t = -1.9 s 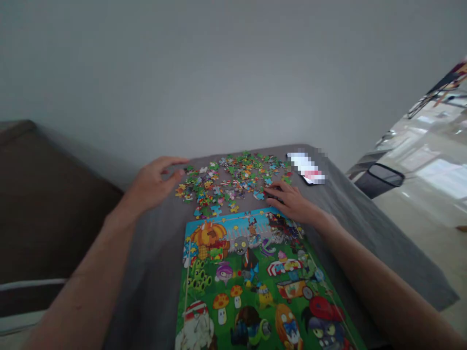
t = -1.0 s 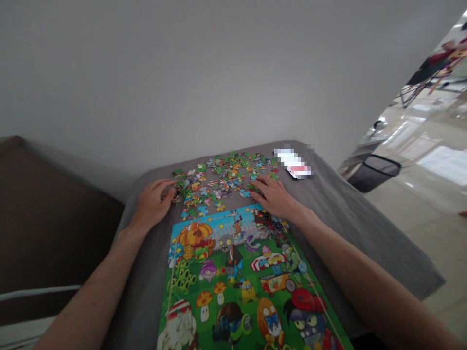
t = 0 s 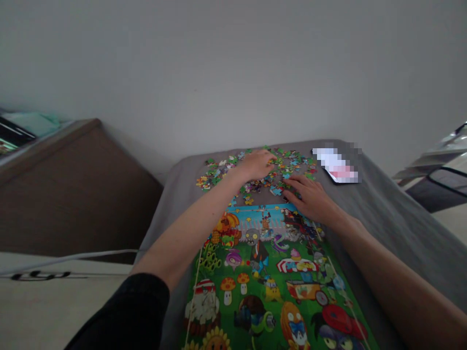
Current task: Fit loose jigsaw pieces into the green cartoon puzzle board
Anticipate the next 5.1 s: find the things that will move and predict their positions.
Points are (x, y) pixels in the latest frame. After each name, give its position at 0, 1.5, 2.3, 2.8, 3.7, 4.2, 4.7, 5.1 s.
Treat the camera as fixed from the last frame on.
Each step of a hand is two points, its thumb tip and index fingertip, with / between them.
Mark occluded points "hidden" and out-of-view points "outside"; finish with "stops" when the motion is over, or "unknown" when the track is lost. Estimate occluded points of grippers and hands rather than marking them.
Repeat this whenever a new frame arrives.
green jigsaw piece: hidden (209, 160) (210, 160) (201, 153) hidden hidden hidden hidden
left hand: (270, 165)/(275, 160) (206, 164)/(207, 157) (213, 164)/(209, 156) (206, 158)/(202, 150) (238, 192)/(235, 185) (285, 254)/(289, 240) (287, 249)/(291, 236) (286, 248)/(291, 235)

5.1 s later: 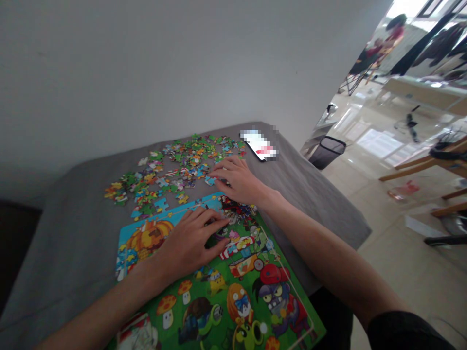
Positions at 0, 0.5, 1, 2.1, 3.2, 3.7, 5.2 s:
purple jigsaw piece: hidden hidden hidden (167, 183) (171, 267) (170, 269) (173, 274)
left hand: (227, 238)/(231, 224) (230, 241)/(233, 226) (232, 246)/(232, 225) (159, 181)/(171, 175) (175, 265)/(170, 266) (171, 274)/(172, 272) (165, 281)/(175, 280)
right hand: (216, 181)/(207, 179) (217, 180)/(207, 180) (217, 180)/(208, 180) (214, 184)/(207, 181) (200, 200)/(194, 200) (202, 200)/(195, 200) (205, 198)/(196, 199)

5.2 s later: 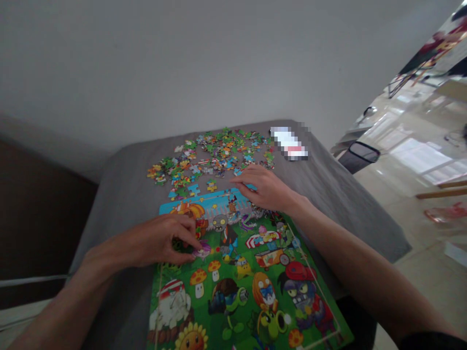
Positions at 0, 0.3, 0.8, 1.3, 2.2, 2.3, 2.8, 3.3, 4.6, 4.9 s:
yellow-green jigsaw piece: (212, 186) (212, 186) (212, 186) (214, 186) (213, 209) stops
pink and white jigsaw piece: hidden hidden hidden hidden hidden hidden hidden hidden (195, 165) (204, 230)
left hand: (196, 255)/(204, 256) (197, 256)/(203, 258) (197, 245)/(202, 237) (215, 186)/(213, 178) (213, 204)/(213, 206) (214, 205)/(215, 206) (198, 191)/(201, 190) (170, 165)/(174, 162) (198, 169)/(193, 166) (207, 232)/(207, 236)
right hand: (236, 186)/(227, 186) (237, 185)/(228, 186) (239, 181)/(228, 181) (254, 167)/(244, 162) (258, 166)/(252, 160) (257, 166)/(250, 159) (253, 169)/(248, 164) stops

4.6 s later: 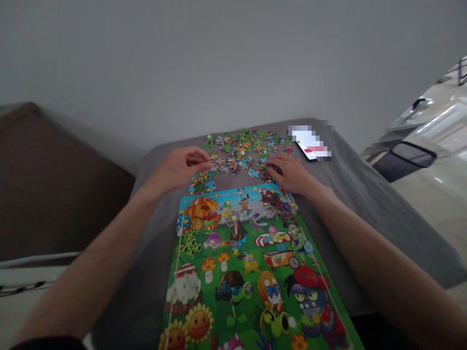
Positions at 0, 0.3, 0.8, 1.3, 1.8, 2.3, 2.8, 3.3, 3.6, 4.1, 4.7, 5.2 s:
sky-blue jigsaw piece: (210, 186) (210, 186) (210, 186) (210, 186) (210, 186) (210, 186) (210, 186) (210, 186) (210, 186) (210, 186) (210, 187) (215, 194)
pink and white jigsaw piece: (212, 162) (215, 222) (212, 226) (211, 255) (235, 349) outside (233, 348) (233, 348) (233, 348) (233, 348) hidden hidden
left hand: (214, 166)/(210, 164) (218, 224)/(218, 228) (214, 218)/(216, 225) (214, 245)/(217, 248) (235, 340)/(232, 339) outside/(229, 338) (236, 246)/(232, 248) (202, 190)/(200, 183) (197, 188)/(198, 177) (208, 181)/(208, 175) (209, 183)/(207, 187) (216, 193)/(215, 195)

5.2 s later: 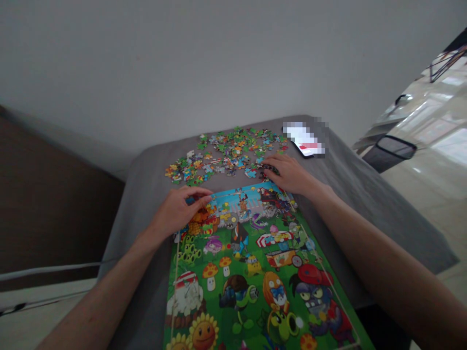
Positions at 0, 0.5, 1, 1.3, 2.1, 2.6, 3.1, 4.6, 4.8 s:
left hand: (213, 195)/(212, 197) (225, 193)/(224, 194) (207, 184)/(209, 189) (209, 204)/(206, 191) (208, 211)/(207, 194) (210, 212)/(208, 192) (210, 211)/(208, 193) (217, 219)/(223, 206) (220, 223)/(228, 211)
right hand: (265, 171)/(259, 165) (265, 170)/(259, 165) (265, 170)/(259, 166) (264, 170)/(259, 166) (233, 202)/(216, 202) (230, 202)/(209, 195) (225, 204)/(208, 198) (228, 204)/(219, 200) (236, 208)/(230, 205)

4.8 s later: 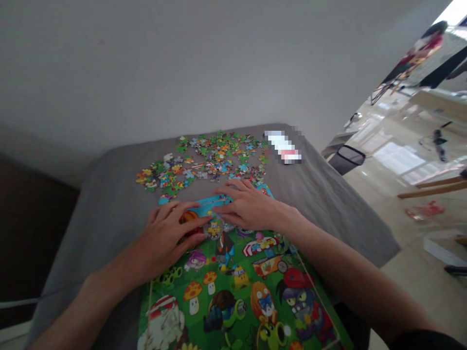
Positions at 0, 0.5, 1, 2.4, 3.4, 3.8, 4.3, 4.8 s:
yellow-green jigsaw piece: (214, 229) (214, 229) (214, 229) (214, 229) (208, 240) (221, 255) (232, 266) (239, 274)
left hand: (203, 236)/(211, 221) (205, 242)/(217, 230) (203, 241)/(214, 225) (203, 243)/(216, 232) (193, 241)/(207, 234) (183, 226)/(195, 217) stops
right hand: (221, 217)/(214, 215) (246, 211)/(233, 209) (247, 198)/(231, 190) (215, 211)/(205, 206) (217, 238)/(211, 235) (231, 262)/(229, 259) (234, 271)/(229, 264) (237, 281)/(232, 271)

